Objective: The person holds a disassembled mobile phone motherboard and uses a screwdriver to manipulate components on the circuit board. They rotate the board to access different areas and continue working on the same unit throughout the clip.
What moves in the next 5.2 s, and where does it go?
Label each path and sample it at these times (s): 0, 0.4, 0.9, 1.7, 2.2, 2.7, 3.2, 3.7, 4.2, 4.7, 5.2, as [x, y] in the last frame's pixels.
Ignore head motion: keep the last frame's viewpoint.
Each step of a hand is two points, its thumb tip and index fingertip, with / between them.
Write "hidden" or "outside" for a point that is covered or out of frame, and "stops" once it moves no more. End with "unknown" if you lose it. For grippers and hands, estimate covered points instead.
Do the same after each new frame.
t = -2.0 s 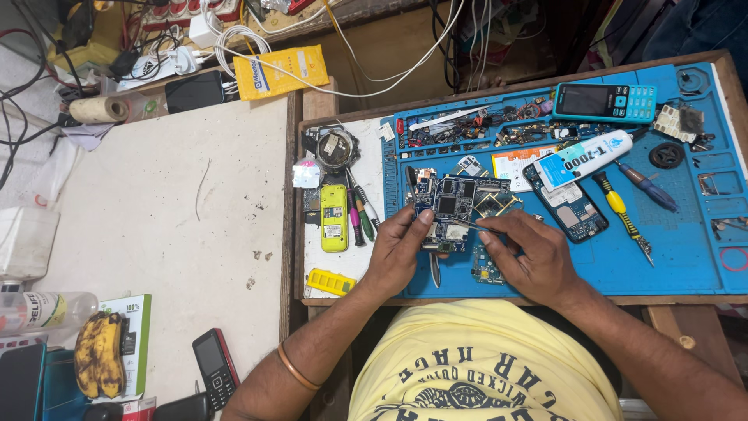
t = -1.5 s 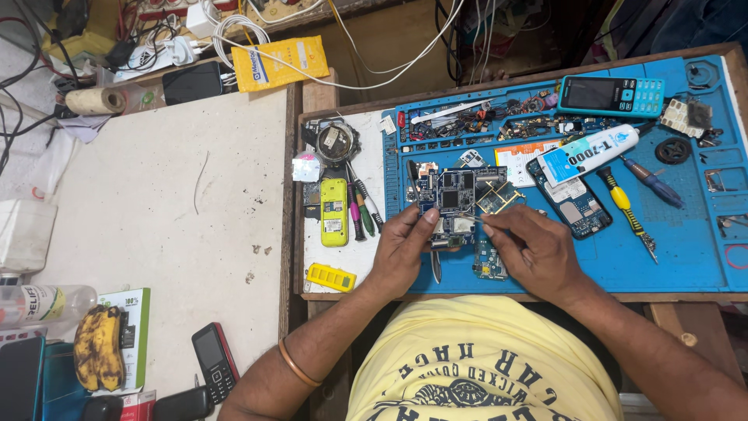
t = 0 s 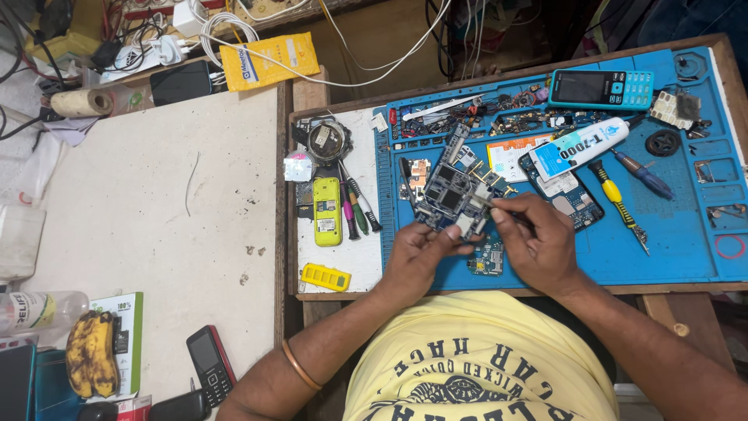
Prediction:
dark blue phone motherboard: [452, 201] [433, 188] [431, 194] [411, 190] [401, 186] [403, 190] [432, 209] [438, 215] stops
metal tweezers: [493, 207] [501, 194] [498, 201] [499, 203] [495, 208] [492, 212] [474, 225] [469, 230] stops
left hand: [457, 230]/[471, 226] [422, 208]/[438, 205] [409, 204]/[432, 206] [418, 198]/[409, 174] [397, 190]/[400, 174] [399, 192]/[405, 179] [429, 210]/[428, 186] [421, 206]/[436, 193] [424, 209]/[441, 203] [420, 210]/[437, 204] [417, 208]/[438, 212]
right hand: [497, 216]/[497, 205] [507, 208]/[507, 195] [503, 215]/[501, 201] [499, 215]/[495, 197] [497, 219]/[492, 202] [494, 223]/[490, 205] [480, 233]/[478, 217] [474, 240]/[472, 224] [472, 243]/[472, 228] [474, 239]/[474, 230] [475, 236]/[477, 230]

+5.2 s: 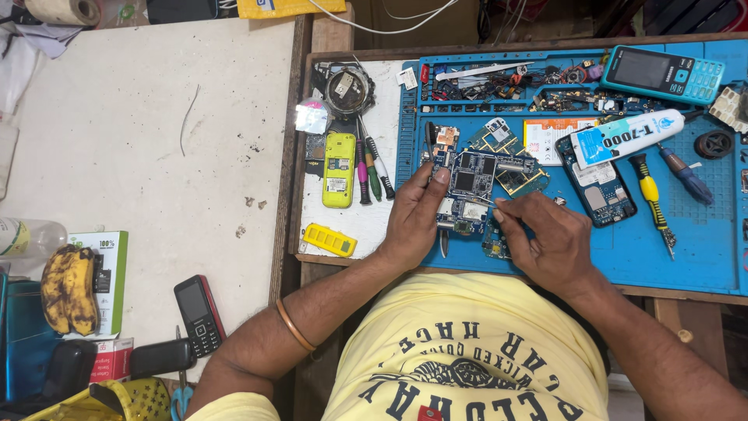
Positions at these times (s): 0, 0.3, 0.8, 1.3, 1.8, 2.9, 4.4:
dark blue phone motherboard: [465, 191] [465, 192] [459, 186] [461, 187] [470, 174] [475, 179] [458, 183]
metal tweezers: [494, 205] [488, 213] [493, 207] [492, 205] [510, 193] [516, 193] [502, 202]
left hand: [444, 174]/[464, 181] [448, 171]/[464, 176] [439, 163]/[459, 166] [443, 168]/[460, 173] [452, 183]/[468, 168] [471, 208]/[468, 175] [453, 189]/[455, 172]
right hand: [500, 212]/[504, 206] [494, 221]/[495, 213] [496, 216]/[498, 201] [496, 215]/[500, 203] [514, 201]/[517, 192] [520, 199]/[525, 191] [504, 213]/[508, 198]

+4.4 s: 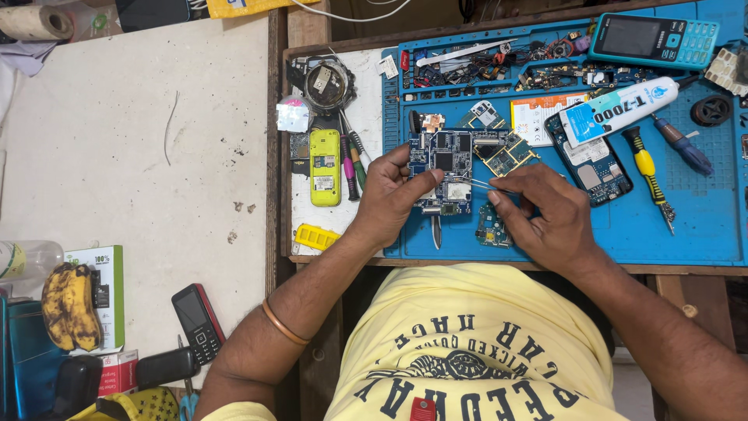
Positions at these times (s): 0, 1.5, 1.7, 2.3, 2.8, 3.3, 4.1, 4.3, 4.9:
dark blue phone motherboard: [444, 170] [455, 171] [454, 173] [456, 183] [460, 190] [435, 162] [441, 171] [443, 173] [427, 155]
metal tweezers: [491, 187] [498, 183] [497, 183] [500, 187] [496, 186] [497, 190] [484, 191] [498, 196] [548, 162]
left hand: [439, 177]/[441, 158] [464, 213]/[443, 167] [466, 214]/[446, 168] [445, 185]/[456, 174] [448, 186]/[460, 183] [430, 170]/[439, 166] [441, 182]/[439, 186] [443, 189]/[442, 192] [423, 167]/[432, 164]
right hand: [493, 198]/[496, 183] [503, 194]/[506, 186] [503, 194]/[504, 185] [509, 198]/[508, 176] [501, 198]/[493, 180] [491, 197]/[491, 180] [486, 199]/[486, 186] [490, 202]/[490, 184] [550, 160]/[553, 147]

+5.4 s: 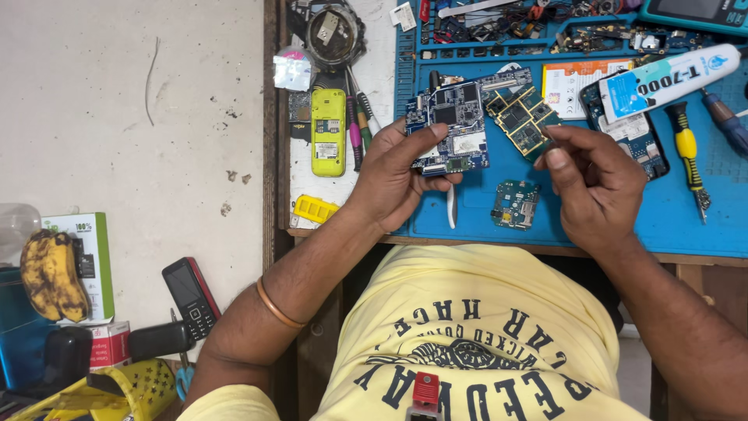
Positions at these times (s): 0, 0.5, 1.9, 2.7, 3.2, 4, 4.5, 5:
dark blue phone motherboard: [450, 126] [447, 129] [435, 113] [501, 222] [520, 235] [491, 148] [494, 151] [477, 125]
metal tweezers: [554, 141] [532, 154] [561, 198] stops
yellow and black screwdriver: [688, 152] [688, 152] [696, 164] [642, 261] [590, 247] [624, 219] [578, 210] [620, 190]
left hand: [438, 129]/[450, 127] [433, 130]/[447, 128] [448, 124]/[437, 103] [499, 235]/[504, 219] [508, 250]/[522, 233] [483, 172]/[489, 150] [486, 167]/[493, 153] [467, 145]/[476, 125]
right hand: [553, 155]/[550, 133] [537, 163]/[538, 142] [692, 183]/[717, 164] [641, 270]/[650, 258] [560, 251]/[560, 228] [603, 216]/[607, 180] [556, 209]/[560, 180] [594, 191]/[605, 153]

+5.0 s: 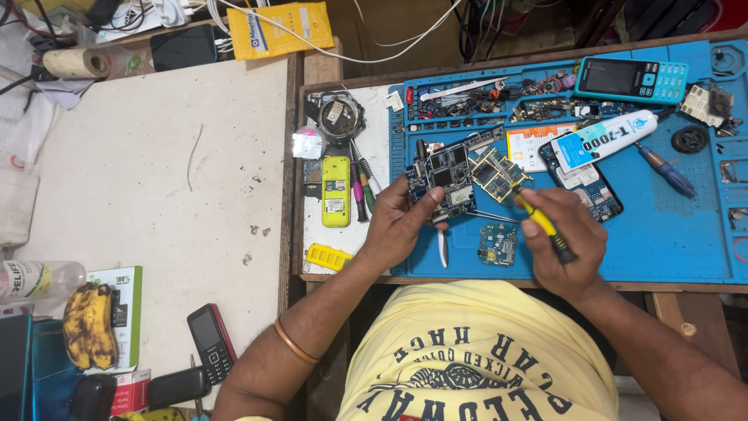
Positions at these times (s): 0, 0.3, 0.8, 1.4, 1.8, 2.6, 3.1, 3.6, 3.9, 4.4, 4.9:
dark blue phone motherboard: [443, 181] [449, 187] [450, 188] [447, 179] [444, 176] [454, 167] [456, 164] [456, 169] [455, 173] [461, 180] [458, 179]
yellow and black screwdriver: [539, 218] [547, 207] [544, 208] [542, 198] [526, 205] [512, 227] [513, 231] [505, 239] [497, 249] [501, 250] [491, 246]
left hand: [437, 194]/[443, 182] [445, 201]/[451, 193] [447, 202]/[450, 203] [444, 196]/[449, 195] [440, 189]/[446, 175] stops
right hand: [523, 220]/[525, 194] [533, 210]/[536, 184] [531, 211]/[535, 186] [531, 201]/[528, 177] [521, 208]/[518, 184] [503, 231]/[498, 208] [502, 236]/[497, 213] [490, 242]/[486, 223] [483, 253]/[477, 238] [485, 251]/[481, 237] [480, 255]/[467, 249]

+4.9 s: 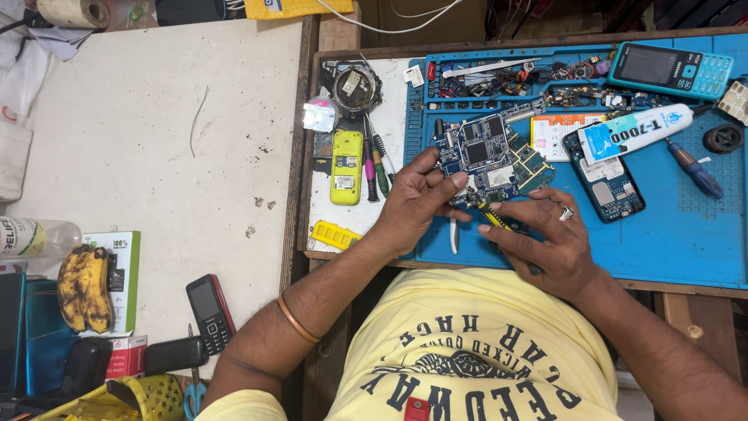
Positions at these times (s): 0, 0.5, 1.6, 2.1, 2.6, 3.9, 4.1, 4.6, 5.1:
dark blue phone motherboard: [478, 159] [473, 154] [479, 178] [476, 178] [460, 152] [481, 185] [481, 186] [470, 168] [469, 169]
yellow and black screwdriver: [507, 232] [507, 235] [535, 212] [533, 212] [547, 196] [532, 208] [529, 209] [513, 221] [511, 226]
left hand: [461, 177]/[466, 155] [453, 171]/[458, 154] [466, 187]/[474, 178] [472, 202]/[471, 182] [452, 173]/[420, 112] [470, 202]/[465, 143] [472, 203]/[466, 144] [463, 193]/[448, 130] [462, 194]/[450, 129]
right hand: [493, 240]/[482, 233] [497, 239]/[494, 231] [535, 223]/[519, 200] [536, 218]/[517, 198] [544, 200]/[533, 175] [519, 214]/[519, 186] [515, 217]/[516, 189] [504, 229]/[501, 203] [500, 235]/[496, 211]

